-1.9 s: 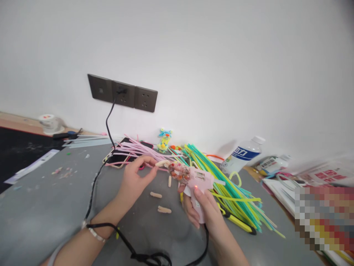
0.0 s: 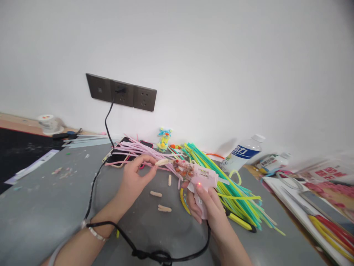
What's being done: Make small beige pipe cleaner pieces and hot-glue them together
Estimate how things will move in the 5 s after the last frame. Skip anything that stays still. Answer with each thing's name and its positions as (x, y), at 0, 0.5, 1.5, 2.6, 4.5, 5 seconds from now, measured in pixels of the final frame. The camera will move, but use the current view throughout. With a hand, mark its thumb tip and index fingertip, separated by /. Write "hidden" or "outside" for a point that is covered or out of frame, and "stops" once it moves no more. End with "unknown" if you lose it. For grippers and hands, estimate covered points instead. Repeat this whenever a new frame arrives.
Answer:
pink hot glue gun: (201, 178) (200, 178) (195, 182) (199, 181) (37, 210) (37, 210)
right hand: (197, 184)/(182, 190) (196, 184)/(182, 191) (193, 189)/(182, 196) (194, 187)/(184, 191) (123, 206)/(120, 196) (169, 179)/(169, 182)

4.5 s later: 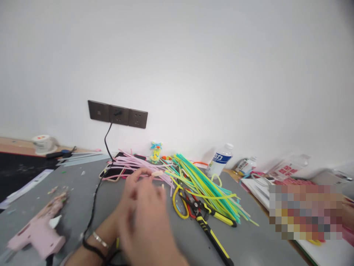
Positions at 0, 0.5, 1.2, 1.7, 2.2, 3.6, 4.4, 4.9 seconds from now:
small beige pipe cleaner piece: (157, 174) (156, 172) (161, 179) stops
small beige pipe cleaner piece: (163, 186) (159, 189) (171, 174) (164, 179) (166, 176) (182, 171) (177, 175) (174, 172)
left hand: (151, 175)/(151, 176) (149, 174)/(150, 175) (155, 180)/(154, 181) stops
right hand: (125, 211)/(122, 203) (163, 188)/(163, 191) (173, 174)/(173, 177) (168, 180)/(166, 182) (171, 176)/(170, 179) (182, 171)/(179, 167) (181, 171)/(177, 174) (177, 173)/(179, 177)

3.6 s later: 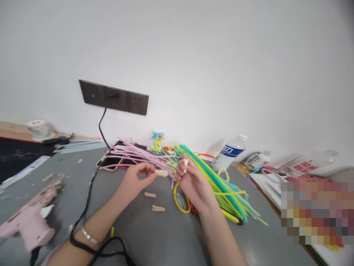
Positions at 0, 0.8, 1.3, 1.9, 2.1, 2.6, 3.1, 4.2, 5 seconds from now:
small beige pipe cleaner piece: (185, 164) (179, 168) (176, 165) (183, 162) (188, 164) (183, 165) (178, 167) (163, 173) (164, 171)
right hand: (185, 164)/(182, 159) (184, 164)/(179, 166) (179, 167)/(181, 170) (182, 165)/(181, 157) (184, 165)/(184, 162) (183, 165)/(181, 161) (178, 165)/(180, 166) (165, 174)/(164, 175) (173, 166)/(163, 171)

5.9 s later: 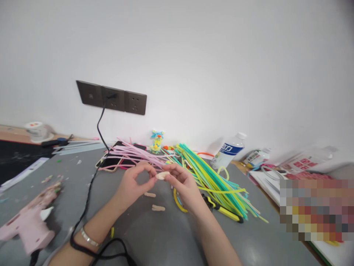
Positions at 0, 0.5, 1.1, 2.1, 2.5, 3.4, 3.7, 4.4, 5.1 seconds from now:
left hand: (154, 176)/(154, 179) (154, 178)/(154, 180) (159, 180)/(159, 176) (162, 175)/(158, 176) (159, 174)/(158, 174) (157, 174)/(157, 175) stops

